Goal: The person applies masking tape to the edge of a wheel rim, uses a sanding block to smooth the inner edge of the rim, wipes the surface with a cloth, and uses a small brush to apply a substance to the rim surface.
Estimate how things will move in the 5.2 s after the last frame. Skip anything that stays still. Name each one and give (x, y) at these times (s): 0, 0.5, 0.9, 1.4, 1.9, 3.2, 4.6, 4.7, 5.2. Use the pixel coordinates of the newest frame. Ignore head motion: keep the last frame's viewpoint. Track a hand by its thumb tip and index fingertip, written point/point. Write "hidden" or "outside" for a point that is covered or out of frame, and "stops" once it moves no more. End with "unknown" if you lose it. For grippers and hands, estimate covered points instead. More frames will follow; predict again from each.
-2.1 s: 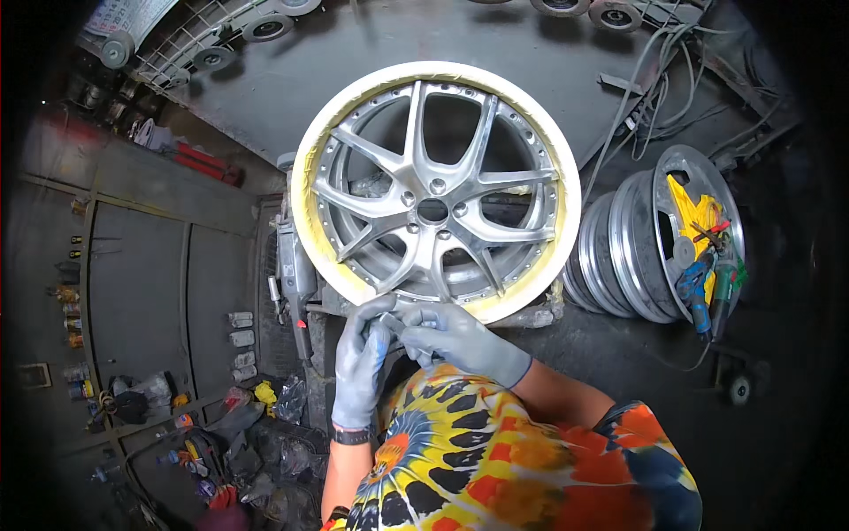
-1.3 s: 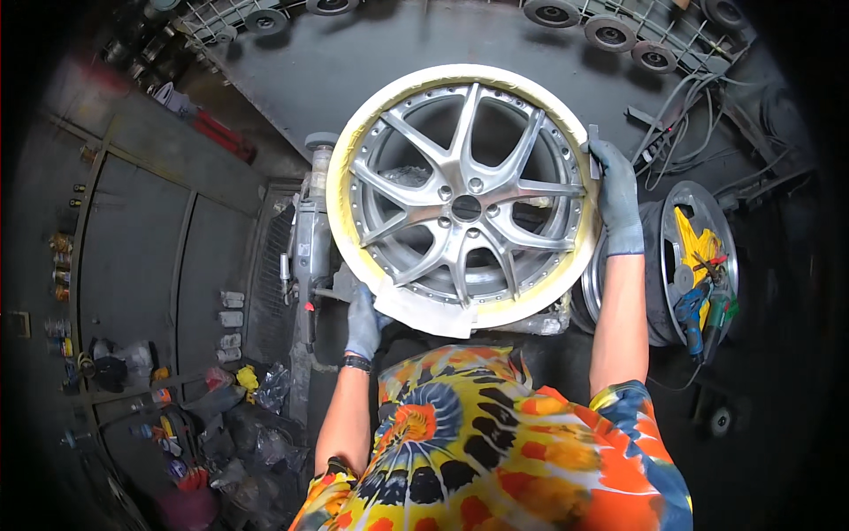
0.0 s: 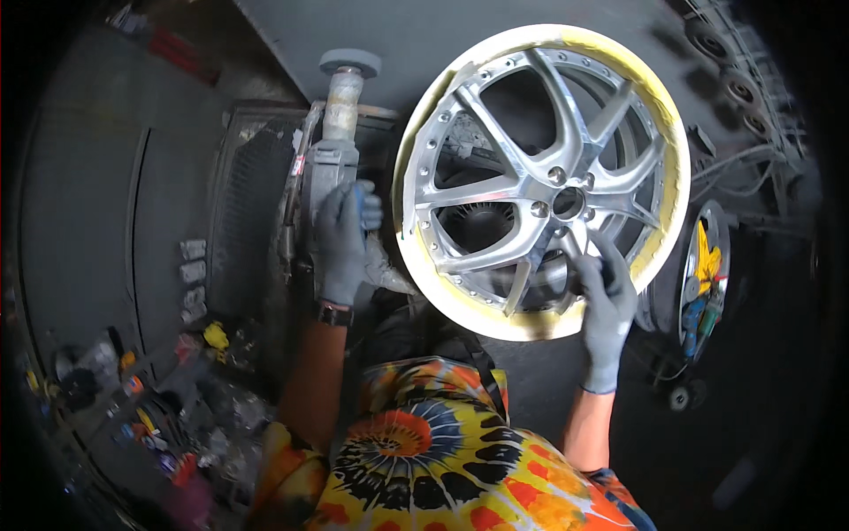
small gray piece of sandpaper: (573, 247) (476, 288) (544, 316) (557, 283) (468, 132) (453, 114) (427, 143) (452, 115) (443, 123)
left hand: (346, 185)/(369, 183) (380, 240)/(379, 233) (384, 235)/(379, 224) (395, 255)/(392, 252) (376, 212)/(384, 193) (411, 155)/(416, 127) (395, 141)/(419, 126) (409, 143)/(434, 124) (397, 181)/(396, 143)
right hand: (583, 258)/(590, 231) (495, 300)/(491, 276) (563, 311)/(556, 295) (551, 291)/(546, 276) (451, 137)/(459, 130) (447, 112)/(454, 102) (425, 148)/(424, 141) (451, 127)/(452, 118) (436, 127)/(439, 120)

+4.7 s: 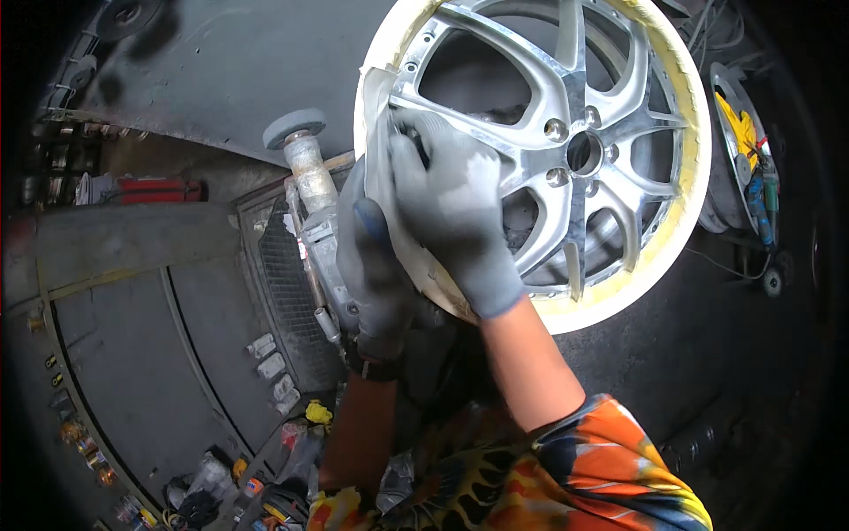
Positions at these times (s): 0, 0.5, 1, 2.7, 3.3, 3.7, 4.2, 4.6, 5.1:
left hand: (363, 199)/(389, 153) (390, 227)/(368, 190) (380, 209)/(366, 169) (526, 304)/(530, 286) (562, 292)/(548, 274) (536, 275)/(525, 255) (594, 297)/(582, 275) (575, 326)/(549, 298) (560, 304)/(572, 303)
right hand: (409, 144)/(406, 134) (397, 152)/(396, 142) (398, 144)/(401, 135) (734, 153)/(735, 157) (728, 156)/(735, 158) (738, 147)/(736, 147) (736, 130)/(737, 130) (742, 128)/(741, 131) (742, 139)/(741, 139)

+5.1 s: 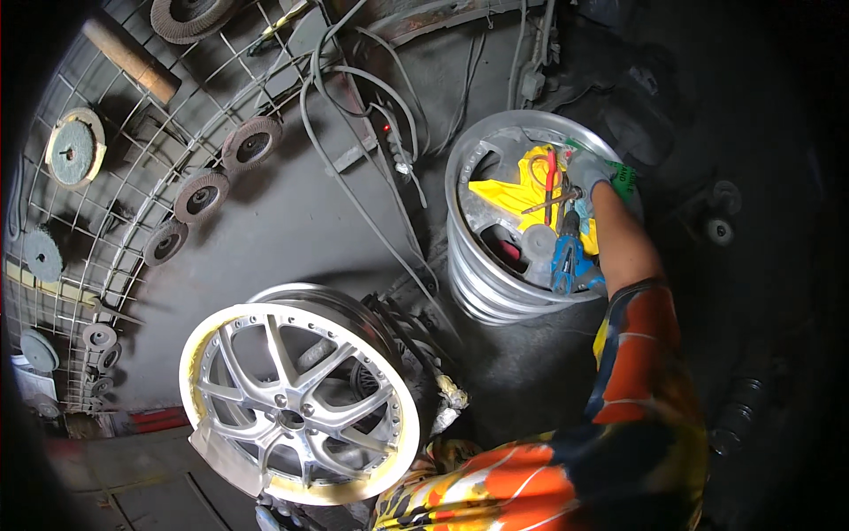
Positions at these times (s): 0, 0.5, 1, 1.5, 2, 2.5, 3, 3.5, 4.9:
slim hand tool with tape-wrapped handle: hidden hidden hidden hidden hidden (294, 525) (280, 480) (261, 466) (242, 444)
left hand: (256, 506)/(271, 504) (259, 505)/(273, 503) (262, 504)/(271, 494) (277, 495)/(262, 479) (333, 501)/(327, 491) outside (265, 501)/(261, 491) (289, 475)/(281, 469) (297, 469)/(289, 462)
right hand: (572, 161)/(576, 157) (566, 165)/(567, 162) (552, 155)/(557, 151) (554, 81)/(545, 64) (331, 499)/(312, 496) (300, 530)/(290, 518) (264, 472)/(261, 464) (260, 468)/(250, 462) (233, 439)/(221, 431)

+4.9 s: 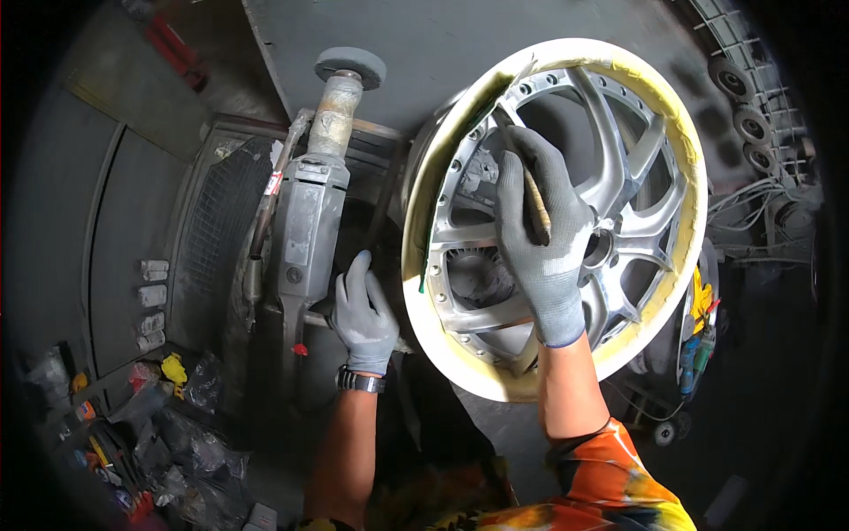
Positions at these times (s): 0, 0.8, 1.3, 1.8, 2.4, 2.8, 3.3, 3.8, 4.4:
slim hand tool with tape-wrapped handle: (528, 190) (540, 172) (538, 183) (530, 192) (515, 234) (511, 244) (509, 222) (514, 235) (512, 245)
left hand: (368, 272)/(362, 250) (370, 275)/(364, 249) (392, 275)/(360, 251) (378, 276)/(364, 249) (387, 275)/(365, 248) (390, 276)/(367, 245) (367, 271)/(360, 241) stops
right hand: (512, 161)/(519, 129) (518, 149)/(512, 131) (514, 162)/(504, 147) (505, 174)/(498, 156) (484, 211)/(476, 195) (486, 221)/(479, 201) (482, 219)/(475, 199) (491, 247)/(474, 226) (495, 245)/(471, 234)

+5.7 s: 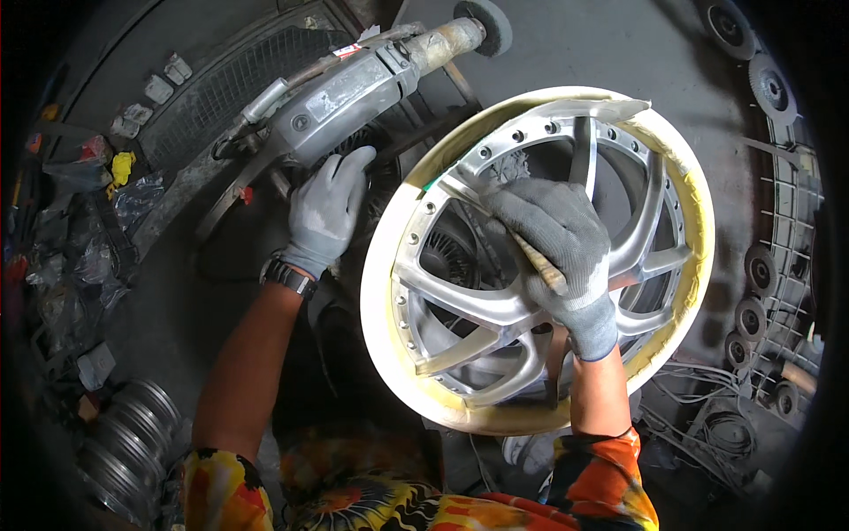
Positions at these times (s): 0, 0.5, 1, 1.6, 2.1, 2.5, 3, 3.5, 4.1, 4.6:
slim hand tool with tape-wrapped handle: (519, 242) (517, 242) (534, 211) (522, 226) (520, 236) (522, 245) (516, 238) (520, 238) (534, 223) (541, 214)

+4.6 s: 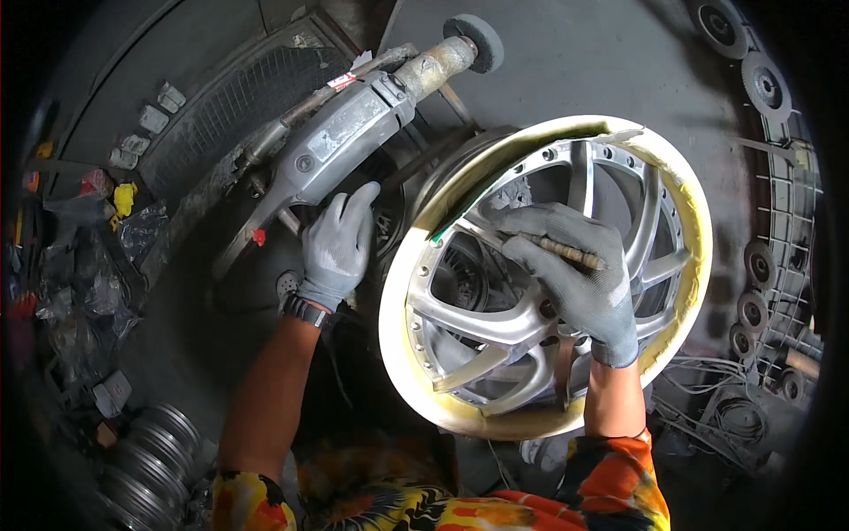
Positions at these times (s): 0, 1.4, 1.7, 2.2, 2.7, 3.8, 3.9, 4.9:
slim hand tool with tape-wrapped handle: (541, 243) (533, 227) (531, 239) (533, 250) (521, 267) (531, 259) (537, 251) (540, 263)
right hand: (511, 245)/(501, 216) (504, 227)/(499, 206) (507, 241)/(500, 217) (512, 242)/(503, 213) (516, 250)/(503, 224) (520, 248)/(504, 221) (526, 241)/(510, 213) (530, 242)/(515, 211)

